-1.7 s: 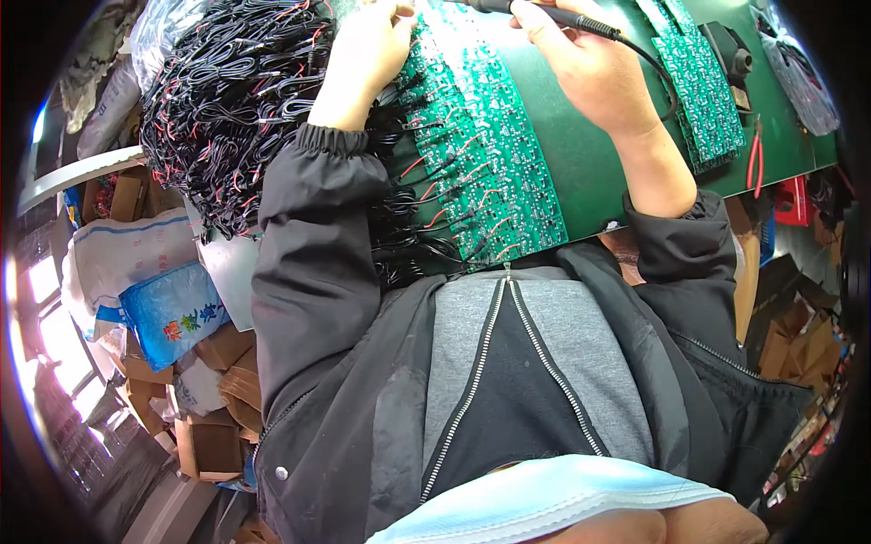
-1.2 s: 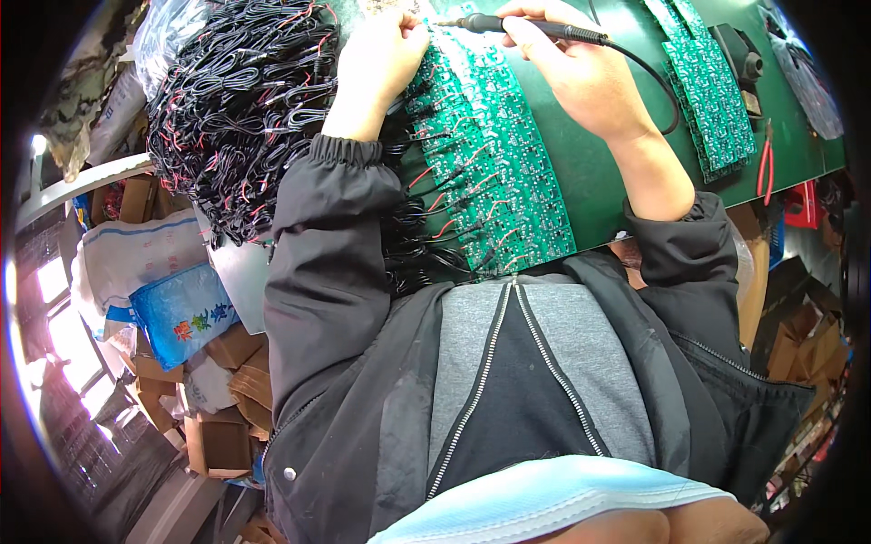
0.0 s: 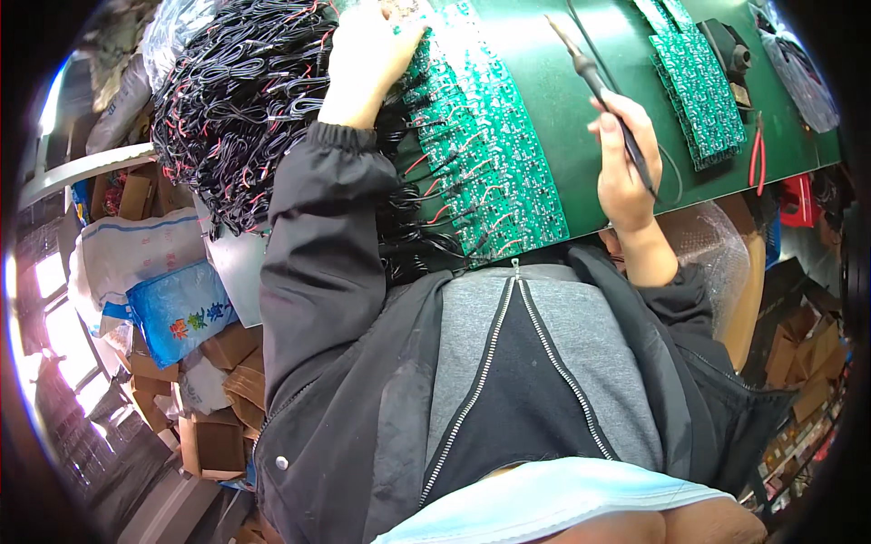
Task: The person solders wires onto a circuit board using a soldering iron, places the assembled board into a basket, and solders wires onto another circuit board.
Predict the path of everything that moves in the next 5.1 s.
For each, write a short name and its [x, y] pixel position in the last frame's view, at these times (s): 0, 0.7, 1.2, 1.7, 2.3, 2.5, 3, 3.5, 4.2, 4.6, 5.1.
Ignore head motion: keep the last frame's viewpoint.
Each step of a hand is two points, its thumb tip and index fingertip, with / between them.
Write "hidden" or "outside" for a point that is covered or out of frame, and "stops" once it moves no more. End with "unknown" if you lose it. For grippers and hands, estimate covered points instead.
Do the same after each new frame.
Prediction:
black soldering iron: [604, 98] [628, 134] [626, 123] [624, 125] [635, 122] [647, 116] [650, 73] [733, 50] [775, 103] [769, 201] hidden
green circuit board with attached cables: [456, 75] [467, 68] [421, 88] [197, 222] [503, 179] [391, 261] [298, 367] [333, 372] [367, 304] hidden hidden
green circuit board with attached cables: [501, 190] [501, 190] [501, 190] [501, 190] [504, 215] [387, 298] [302, 368] [336, 372] [368, 306] hidden hidden
blue plastic basket: hidden [353, 371] [353, 371] [353, 371] [353, 371] [353, 371] [353, 371] [353, 371] [341, 371] [325, 335] [317, 398]
left hand: [418, 13]/[401, 8] [410, 24]/[382, 21] [360, 116]/[345, 92] [131, 266]/[137, 234] [488, 150]/[466, 119] [342, 271]/[327, 227] [292, 391]/[294, 384] [342, 381]/[337, 394] [429, 282]/[420, 284] [396, 266]/[393, 260] [671, 133]/[654, 132]
right hand: [605, 119]/[604, 96] [612, 133]/[613, 115] [620, 135]/[623, 115] [621, 138]/[623, 114] [634, 137]/[634, 114] [645, 119]/[639, 97] [657, 84]/[650, 66] [738, 54]/[728, 38] [788, 119]/[781, 93] [775, 239]/[778, 194] unknown

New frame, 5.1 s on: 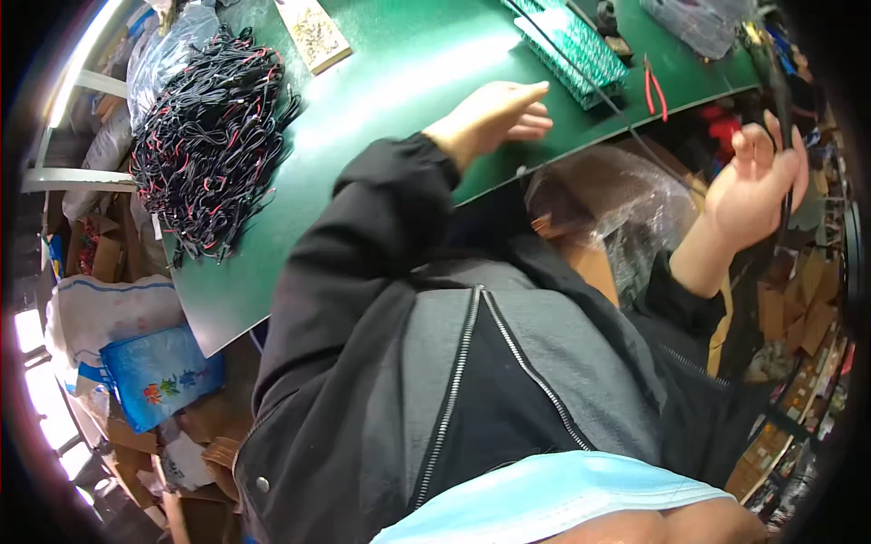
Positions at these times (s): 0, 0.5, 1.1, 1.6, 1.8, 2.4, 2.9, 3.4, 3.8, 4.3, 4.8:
black soldering iron: [781, 120] [744, 99] [428, 76] [498, 146] [474, 134] [470, 137] [474, 140] [472, 104] [471, 94] [481, 88] [479, 90]
green circuit board panel: [573, 52] [509, 87] [380, 88] [432, 177] [419, 157] stops
green circuit board panel: hidden [519, 113] [393, 110] [362, 84] stops
bunch of black cables with red leads: hidden hidden hidden hidden hidden hidden hidden hidden [273, 95] [282, 121] [251, 149]
left hand: [543, 84]/[541, 100] [485, 92]/[473, 84] [351, 99]/[341, 95] [385, 176]/[383, 172] [365, 132]/[357, 132] [385, 159]/[371, 154] [382, 158]/[366, 151] [265, 144]/[254, 132] [285, 90]/[272, 76] [291, 67]/[287, 69] [213, 84]/[231, 84]
right hand: [795, 155]/[788, 127] [757, 141]/[749, 112] [421, 119]/[414, 79] [493, 215]/[495, 158] [476, 196]/[474, 151] [465, 201]/[466, 154] [466, 197]/[471, 150] [461, 169]/[471, 119] [456, 137]/[467, 102] [466, 122]/[475, 94] [467, 125]/[475, 98]

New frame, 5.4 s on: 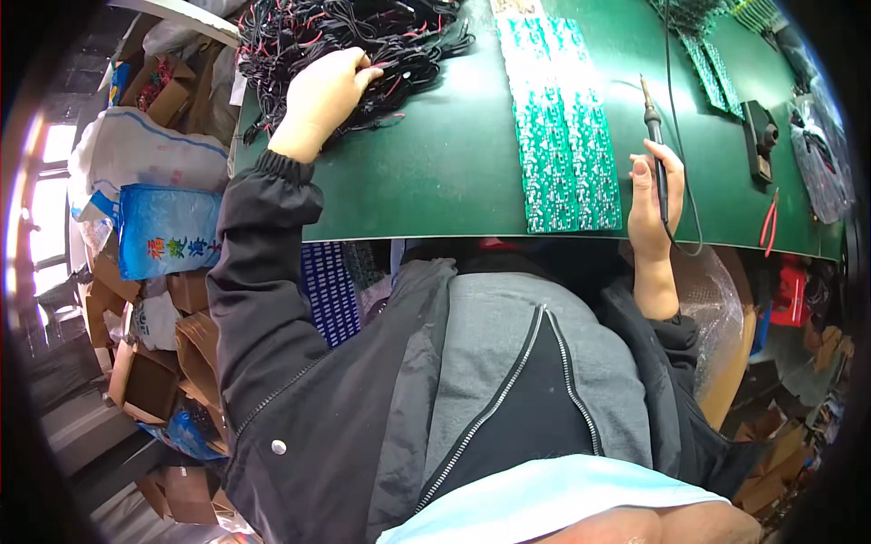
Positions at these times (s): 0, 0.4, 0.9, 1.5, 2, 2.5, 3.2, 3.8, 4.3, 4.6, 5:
bunch of black cables with red leads: [370, 88] [286, 79] [331, 120] [339, 121] [254, 116] [305, 133] [274, 133] [347, 92] [265, 123] [268, 165] [366, 153]
left hand: [378, 71]/[361, 66] outside/[260, 8] [358, 137]/[351, 130] [337, 69]/[331, 59] [181, 44]/[198, 48] [332, 150]/[328, 139] [298, 117]/[291, 112] [321, 62]/[330, 64] [180, 71]/[202, 74] [339, 100]/[332, 106] [400, 95]/[388, 88]
right hand: [636, 163]/[649, 144] [636, 159]/[645, 142] [639, 161]/[648, 144] [643, 159]/[650, 142] [655, 162]/[653, 145] stops

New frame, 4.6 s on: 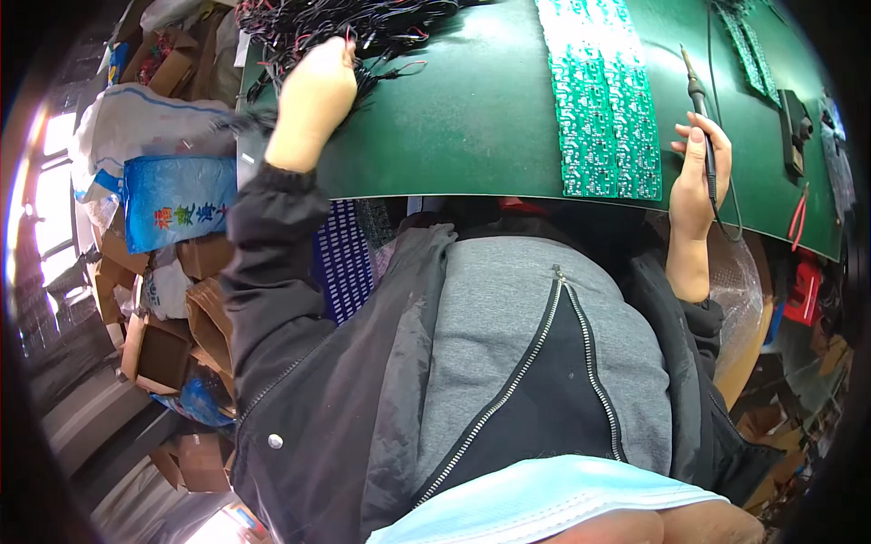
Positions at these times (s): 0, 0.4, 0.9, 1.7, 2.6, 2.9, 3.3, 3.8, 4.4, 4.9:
black soldering iron: [702, 117] [700, 118] [701, 122] [588, 125] [600, 133] [609, 135] [696, 210] [657, 243] [654, 247] [661, 242]
bunch of black cables with red leads: [272, 122] [382, 104] [391, 91] [431, 121] [431, 116] [438, 118] [439, 126] stops
left hand: [351, 50]/[343, 57] [420, 41]/[407, 35] [506, 96]/[505, 86] [547, 157]/[553, 147] [547, 142]/[540, 138] [553, 161]/[551, 151] [553, 188]/[551, 181] stops
right hand: [696, 131]/[695, 116] [695, 133]/[694, 118] [691, 134]/[695, 118] [568, 168]/[569, 134] [573, 162]/[578, 126] [579, 164]/[591, 123] [697, 229]/[702, 201] [661, 251]/[659, 231] [654, 254]/[653, 233] [668, 249]/[667, 228]

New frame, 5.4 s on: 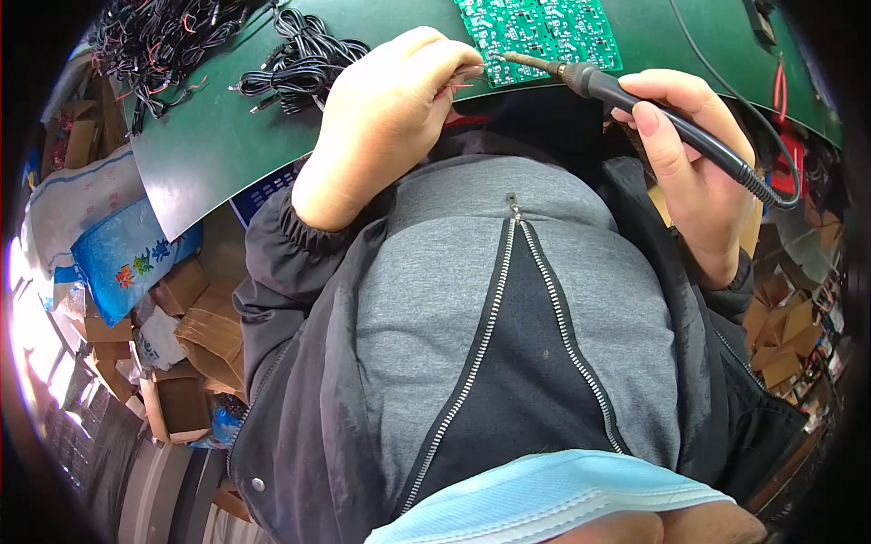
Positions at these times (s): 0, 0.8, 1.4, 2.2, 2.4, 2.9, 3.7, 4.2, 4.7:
black soldering iron: [630, 102] [633, 107] [631, 114] [629, 113] [638, 108] [623, 106] [534, 6] [533, 5] [540, 16]
bunch of black cables with red leads: [306, 67] [305, 65] [307, 65] [307, 66] [308, 65] [306, 66] [289, 65] stops
left hand: [462, 76]/[471, 61] [476, 72]/[465, 59] [473, 78]/[461, 63] [474, 80]/[466, 64] [475, 81]/[466, 65] [468, 79]/[463, 60] [450, 41]/[450, 31] [459, 46]/[456, 31] [462, 42]/[460, 26]
right hand: [635, 110]/[627, 82] [635, 119]/[629, 93] [634, 120]/[625, 93] [628, 122]/[619, 95] [649, 112]/[640, 84] [629, 112]/[620, 86] [498, 32]/outside [488, 31]/outside [495, 40]/outside

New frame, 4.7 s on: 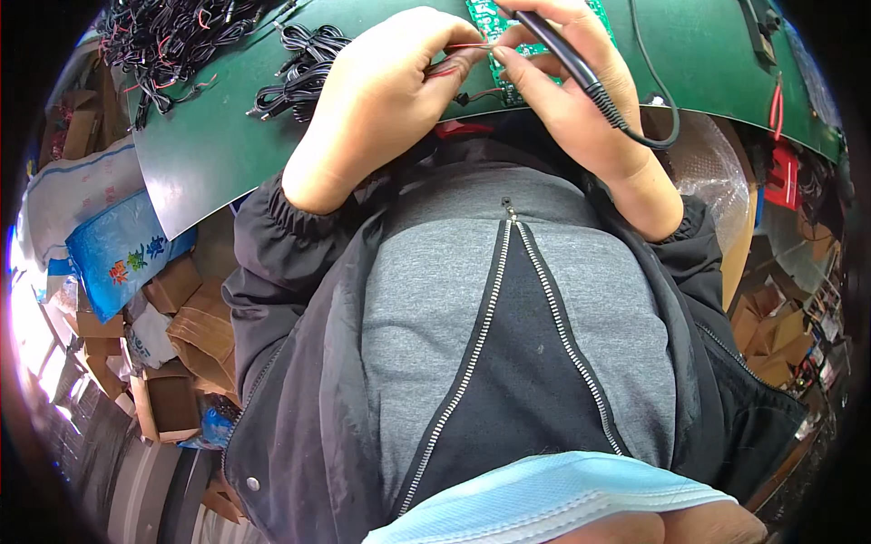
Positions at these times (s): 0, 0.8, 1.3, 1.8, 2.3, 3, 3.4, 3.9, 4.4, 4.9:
black soldering iron: [553, 41] [633, 113] [624, 116] [638, 124] [625, 127] [628, 102] [630, 100] [638, 128] [632, 123] [646, 81]
bunch of black cables with red leads: [302, 73] [312, 73] [310, 72] [309, 73] [311, 72] [310, 71] [308, 72] [304, 75] [367, 79] [303, 67]
left hand: [475, 61]/[475, 45] [472, 74]/[466, 58] [477, 79]/[471, 63] [477, 79]/[472, 61] [469, 63]/[476, 48] [473, 61]/[467, 48] [473, 59]/[468, 48] [468, 48]/[452, 37] [439, 23]/[425, 22] [446, 33]/[449, 26]
right hand: [507, 60]/[500, 2] [641, 119]/[631, 92] [627, 119]/[619, 91] [639, 124]/[631, 99] [624, 129]/[615, 106] [628, 104]/[620, 77] [632, 98]/[622, 75] [638, 126]/[629, 102] [633, 123]/[625, 104] [651, 83]/[641, 60]

